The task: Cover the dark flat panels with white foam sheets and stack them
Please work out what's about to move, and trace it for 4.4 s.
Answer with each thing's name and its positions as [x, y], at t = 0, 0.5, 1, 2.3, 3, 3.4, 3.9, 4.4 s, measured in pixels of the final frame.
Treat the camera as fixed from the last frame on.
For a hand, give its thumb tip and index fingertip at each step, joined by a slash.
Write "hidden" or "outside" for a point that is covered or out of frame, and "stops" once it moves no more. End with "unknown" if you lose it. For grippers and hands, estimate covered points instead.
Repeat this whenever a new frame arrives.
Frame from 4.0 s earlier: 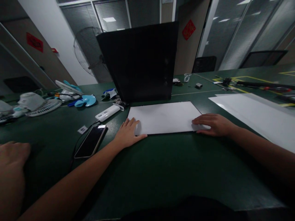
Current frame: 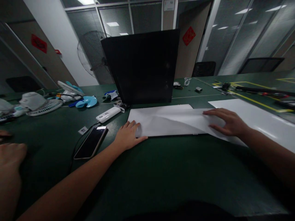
glossy white sheet: [258, 120] [258, 120] [258, 120] [258, 120] [258, 120] [255, 117] [253, 115] [256, 117]
translucent white sheet: [194, 122] [180, 123] [177, 121] [167, 120] stops
left hand: [147, 137]/[140, 123] [147, 136]/[140, 120] [147, 137]/[141, 119] [144, 130]/[135, 125] stops
right hand: [210, 125]/[205, 114] [199, 142]/[186, 128] [199, 134]/[188, 129] [200, 134]/[191, 126] [213, 114]/[214, 106] [224, 113]/[237, 114] [222, 114]/[229, 112] [224, 113]/[229, 107]

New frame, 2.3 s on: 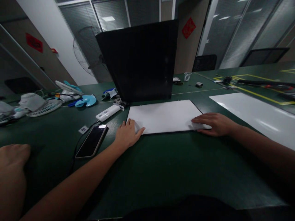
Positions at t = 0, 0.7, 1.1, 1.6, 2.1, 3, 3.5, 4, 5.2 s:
glossy white sheet: [256, 115] [256, 115] [256, 111] [254, 109] [258, 111] [203, 115] [186, 120] [184, 119] [174, 117]
left hand: [144, 127]/[135, 123] [143, 128]/[136, 122] [143, 128]/[137, 123] [143, 128]/[137, 123] [143, 128]/[137, 124] [143, 128]/[137, 123] [142, 128]/[137, 123] [143, 128]/[137, 123] [148, 135]/[138, 121]
right hand: [200, 130]/[191, 122] [213, 110]/[214, 102] [225, 108]/[237, 109] [222, 109]/[229, 107] [225, 108]/[230, 101] [200, 123]/[191, 114] [195, 123]/[187, 116] [210, 111]/[212, 112] [211, 104]/[210, 99]

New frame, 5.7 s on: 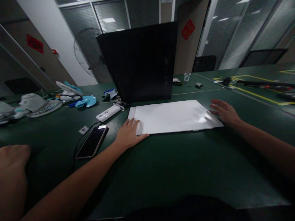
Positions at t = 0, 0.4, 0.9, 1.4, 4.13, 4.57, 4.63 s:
dark flat panel: hidden hidden hidden hidden [173, 115] [185, 110] [186, 110]
glossy white sheet: [173, 117] [168, 117] [167, 117] [167, 117] [240, 135] [244, 121] [247, 120]
left hand: [148, 134]/[139, 121] [148, 134]/[139, 122] [148, 133]/[140, 122] [148, 133]/[140, 122] [190, 126]/[189, 126] [206, 123]/[209, 120] [207, 123]/[211, 119]
right hand: [210, 106]/[209, 102] [208, 109]/[204, 103] [206, 111]/[201, 105] [212, 106]/[206, 101] unknown

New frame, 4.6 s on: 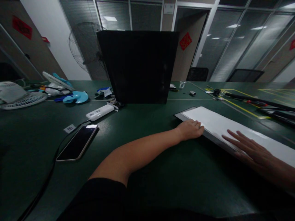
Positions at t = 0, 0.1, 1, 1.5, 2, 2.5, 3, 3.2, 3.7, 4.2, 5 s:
dark flat panel: [180, 116] [181, 116] [204, 141] [162, 130] [156, 128] [159, 128] stops
glossy white sheet: [233, 130] [235, 130] [239, 115] [235, 114] [230, 112] [229, 111] [227, 111] stops
left hand: [199, 130]/[202, 127] [200, 130]/[204, 127] [167, 141]/[176, 134] [143, 149]/[151, 138] [138, 148]/[147, 137] [139, 142]/[137, 129] [140, 144]/[134, 126] [139, 142]/[133, 126] [135, 135]/[129, 125] [138, 139]/[129, 133] [138, 141]/[132, 125]
right hand: [236, 156]/[224, 139] [231, 153]/[219, 138] [229, 124]/[223, 120] [224, 118]/[232, 118] [223, 117]/[229, 118] [222, 116]/[228, 117] unknown

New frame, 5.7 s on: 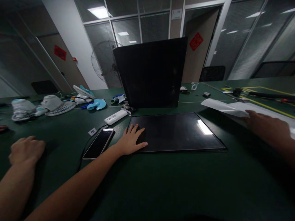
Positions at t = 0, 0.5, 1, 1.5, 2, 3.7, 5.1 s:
glossy white sheet: [235, 109] [213, 100] [184, 135] [179, 129] [173, 129] [169, 133] [167, 133]
translucent white sheet: hidden hidden [257, 122] [257, 122] [257, 122] [259, 118] [179, 135]
right hand: [243, 118]/[247, 113] [231, 115]/[234, 104] [196, 156]/[183, 139] [201, 148]/[190, 145] [202, 148]/[192, 145] [238, 121]/[246, 123] [210, 127]/[208, 122]

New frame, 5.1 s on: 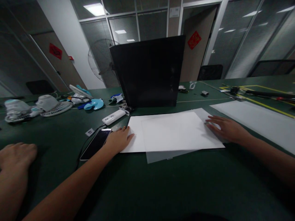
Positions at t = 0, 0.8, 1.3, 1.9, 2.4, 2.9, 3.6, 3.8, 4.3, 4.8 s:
translucent white sheet: [177, 134] [168, 131] [166, 131] stops
translucent white sheet: [256, 121] [256, 121] [256, 121] [256, 121] [256, 121] [234, 112] [211, 102] [201, 125] [182, 131] [178, 131]
right hand: [208, 126]/[206, 121] [200, 132]/[197, 127] [203, 126]/[203, 123] [201, 128]/[199, 123] [210, 123]/[208, 117] unknown

